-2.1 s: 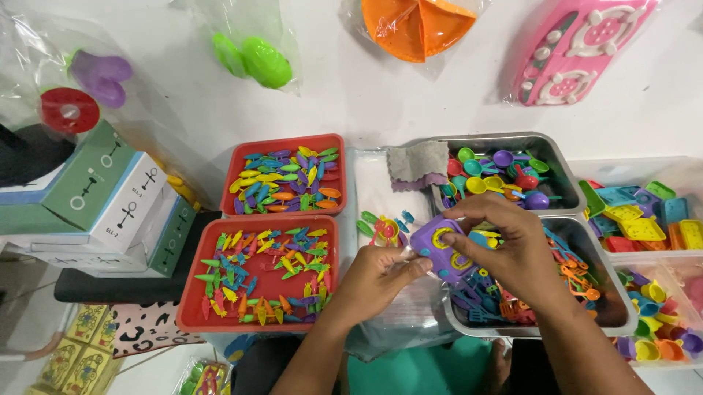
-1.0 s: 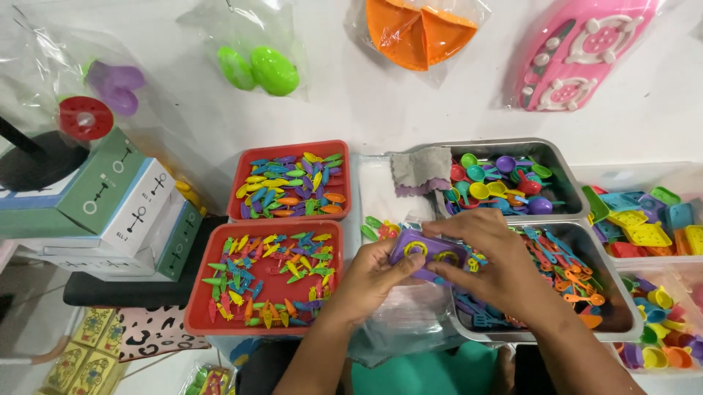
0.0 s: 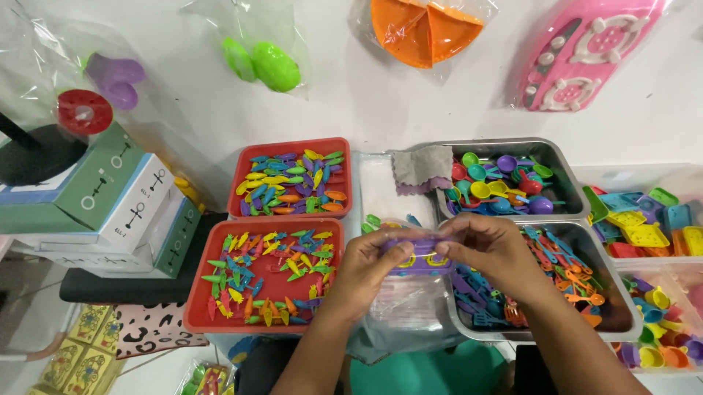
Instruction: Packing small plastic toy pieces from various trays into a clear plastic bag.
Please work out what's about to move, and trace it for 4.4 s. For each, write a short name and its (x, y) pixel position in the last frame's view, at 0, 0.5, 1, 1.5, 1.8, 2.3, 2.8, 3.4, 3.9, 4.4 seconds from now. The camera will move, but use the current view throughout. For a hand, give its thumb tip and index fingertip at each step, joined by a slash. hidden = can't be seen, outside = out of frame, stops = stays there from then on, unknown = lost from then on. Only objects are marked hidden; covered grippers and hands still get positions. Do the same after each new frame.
clear plastic bag: (417, 244) (418, 248) (431, 226) (425, 228) (423, 230) (419, 231) (421, 232) (431, 232) (424, 234) (423, 230)
left hand: (415, 245)/(423, 230) (412, 242)/(422, 228) (422, 252)/(427, 236) (420, 249)/(424, 230) (416, 245)/(424, 230) (408, 242)/(417, 234) (408, 242)/(419, 229) (419, 259)/(426, 245) (414, 257)/(423, 246) (420, 257)/(428, 244)
right hand: (440, 250)/(436, 239) (436, 254)/(430, 244) (457, 236)/(451, 239) (451, 238)/(448, 238) (449, 236)/(446, 236) (435, 261)/(432, 250) (437, 253)/(434, 245) (445, 256)/(445, 249) (441, 257)/(438, 250) (435, 266)/(431, 241)

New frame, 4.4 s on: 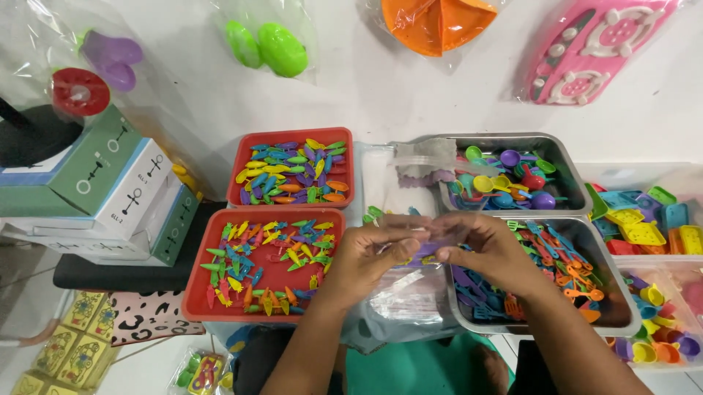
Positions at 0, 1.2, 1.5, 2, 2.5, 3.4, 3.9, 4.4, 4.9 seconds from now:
purple toy stove: (420, 256) (397, 284) (398, 315) (398, 322) (395, 321) (400, 334) stops
clear plastic bag: (424, 219) (394, 226) (393, 244) (393, 261) (390, 260) (398, 272) (398, 269) (404, 276) (408, 281)
red toy utensil set: hidden (387, 243) (387, 243) (387, 243) (406, 223) (439, 189) (414, 234) (434, 235) (473, 210)
left hand: (421, 246)/(429, 233) (384, 224)/(391, 205) (393, 234)/(401, 224) (375, 239)/(385, 232) (376, 240)/(386, 231) (372, 232)/(383, 219) (384, 225)/(395, 218) (409, 251)/(407, 230) (420, 268)/(423, 242)
right hand: (435, 256)/(432, 231) (416, 285)/(412, 274) (417, 282)/(406, 261) (414, 229)/(411, 216) (387, 237)/(389, 230) (461, 176)/(460, 163) (430, 225)/(439, 212) (443, 231)/(443, 215) (467, 212)/(481, 189)

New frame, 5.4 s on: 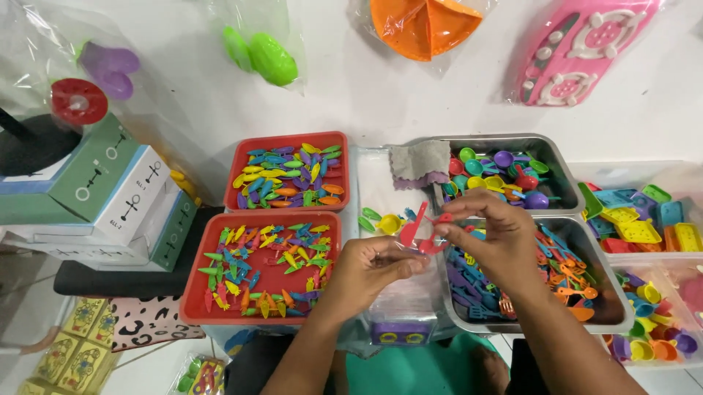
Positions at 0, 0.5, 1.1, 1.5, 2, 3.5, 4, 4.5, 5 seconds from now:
purple toy stove: (401, 332) (400, 335) (404, 333) (410, 301) (419, 307) (420, 286) (413, 275) stops
clear plastic bag: (404, 283) (402, 283) (404, 273) (443, 242) (449, 225) (443, 252) (427, 245) (424, 247) (424, 251)
red toy utensil set: (424, 232) (412, 244) (404, 245) (442, 225) (430, 249) (420, 247) (418, 229) (417, 236) (416, 241)
left hand: (418, 267)/(421, 258) (418, 263)/(420, 250) (409, 250)/(410, 232) (424, 286)/(439, 271) (424, 278)/(435, 277) (416, 310)/(426, 284) (415, 300)/(419, 277) (413, 306)/(415, 283) (410, 307)/(420, 271)
right hand: (433, 231)/(444, 208) (424, 237)/(433, 222) (414, 273)/(408, 256) (453, 246)/(455, 242) (447, 241)/(439, 230) (433, 248)/(444, 231) (439, 232)/(447, 206) (440, 244)/(452, 231) (442, 255)/(437, 223)

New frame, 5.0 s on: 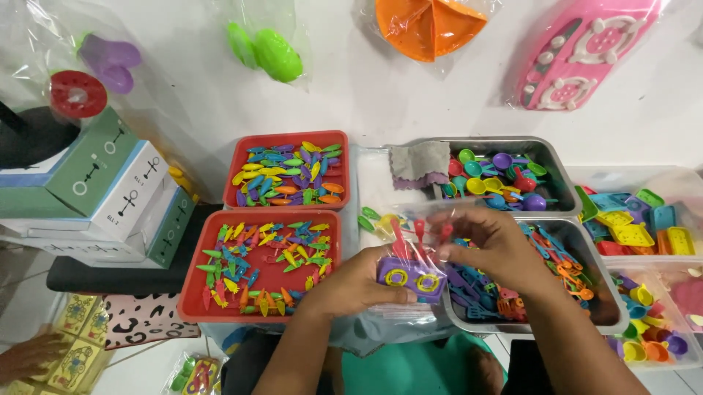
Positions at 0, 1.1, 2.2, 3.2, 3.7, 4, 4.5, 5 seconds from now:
purple toy stove: (411, 279) (411, 280) (415, 272) (415, 268) (402, 303) (393, 316) (385, 315) (380, 314)
clear plastic bag: (422, 250) (424, 250) (425, 247) (423, 247) (399, 259) (384, 243) (378, 252) (373, 248)
red toy utensil set: (420, 238) (417, 244) (419, 240) (409, 261) (404, 272) (396, 281) (382, 296) (381, 294)
left hand: (407, 306)/(418, 270) (405, 301)/(413, 276) (411, 297)/(417, 263) (414, 287)/(416, 257) (394, 240)/(401, 206) (370, 223)/(373, 202) (368, 215)/(370, 205) (360, 215)/(364, 204)
right hand: (440, 254)/(436, 222) (434, 251)/(427, 229) (434, 242)/(432, 233) (428, 254)/(422, 245) (406, 283)/(400, 277) (402, 303)/(384, 286) (433, 218)/(427, 201) (418, 210)/(418, 206)

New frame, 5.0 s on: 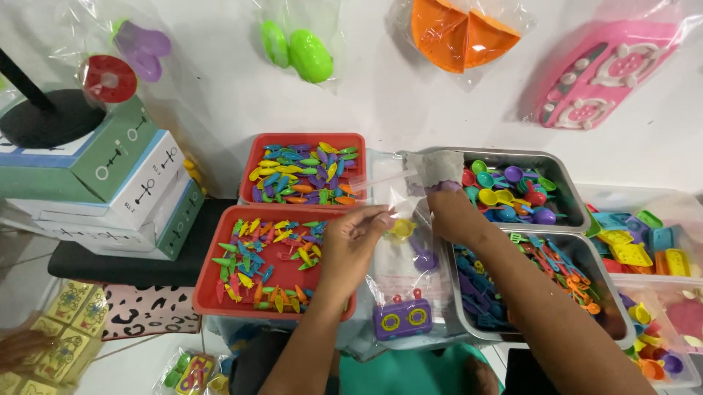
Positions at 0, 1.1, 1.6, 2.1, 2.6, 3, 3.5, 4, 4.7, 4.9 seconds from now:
purple toy stove: (402, 318) (416, 330) (416, 331) (415, 335) (419, 334) (419, 333) (422, 335) (420, 327) (438, 288) (437, 292)
clear plastic bag: (398, 252) (425, 266) (423, 270) (423, 280) (429, 279) (427, 280) (429, 275) (440, 271) (463, 229) (458, 228)
red toy utensil set: (403, 298) (423, 314) (421, 315) (426, 322) (429, 321) (429, 322) (430, 323) (428, 314) hidden hidden
small blue toy fish pair: hidden (442, 244) (439, 246) (463, 230) (459, 240) (452, 243) (438, 250) (438, 253) (431, 252) (431, 249)
left hand: (387, 219)/(390, 209) (431, 251)/(436, 235) (426, 249)/(428, 233) (442, 265)/(446, 254) (448, 273)/(453, 259) (446, 270)/(451, 261) (439, 264)/(446, 254) (442, 286)/(451, 279) (442, 274)/(452, 261) (442, 273)/(452, 260)
right hand: (432, 219)/(432, 215) (433, 254)/(444, 242) (447, 253)/(449, 239) (478, 242)/(483, 226) (474, 247)/(474, 231) (465, 249)/(464, 230) (459, 258)/(464, 191) (474, 254)/(464, 220) (466, 236)/(455, 193) (465, 249)/(449, 198)

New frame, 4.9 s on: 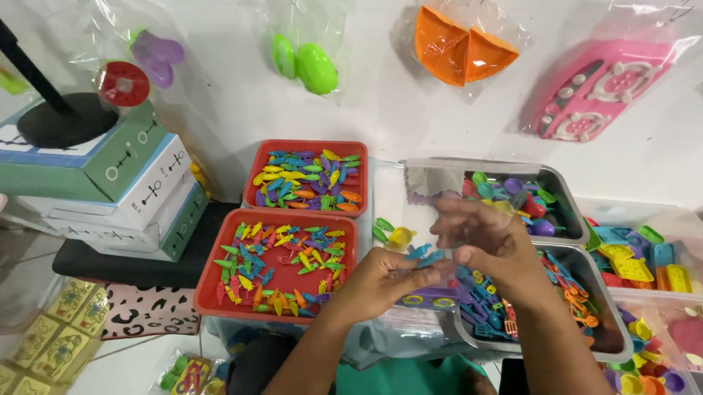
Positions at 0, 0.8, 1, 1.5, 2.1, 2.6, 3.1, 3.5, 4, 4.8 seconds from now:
purple toy stove: (428, 298) (438, 303) (440, 306) (438, 295) (439, 282) (440, 276) (439, 273) (433, 263) (403, 309) (401, 309)
clear plastic bag: (450, 236) (483, 226) (486, 219) (478, 215) (480, 217) (481, 205) (477, 208) (465, 190) (403, 233) (401, 250)
small blue toy fish pair: (424, 256) (443, 243) (444, 256) (433, 257) (440, 263) (433, 253) (428, 271) (415, 263) (391, 312) (397, 314)
left hand: (434, 280)/(444, 268) (435, 277)/(455, 271) (433, 274)/(420, 296) (428, 272)/(435, 283) (438, 293)/(435, 286) (441, 290)/(440, 267) (439, 290)/(436, 271) (432, 265)/(432, 256) (401, 232)/(399, 208) (397, 231)/(406, 223)
right hand: (456, 257)/(442, 206) (466, 231)/(460, 219) (482, 219)/(479, 214) (445, 264)/(444, 231) (448, 249)/(444, 250) (451, 248)/(456, 233) (441, 254)/(445, 227) (447, 239)/(448, 202) (409, 299)/(397, 281) (391, 230)/(387, 229)

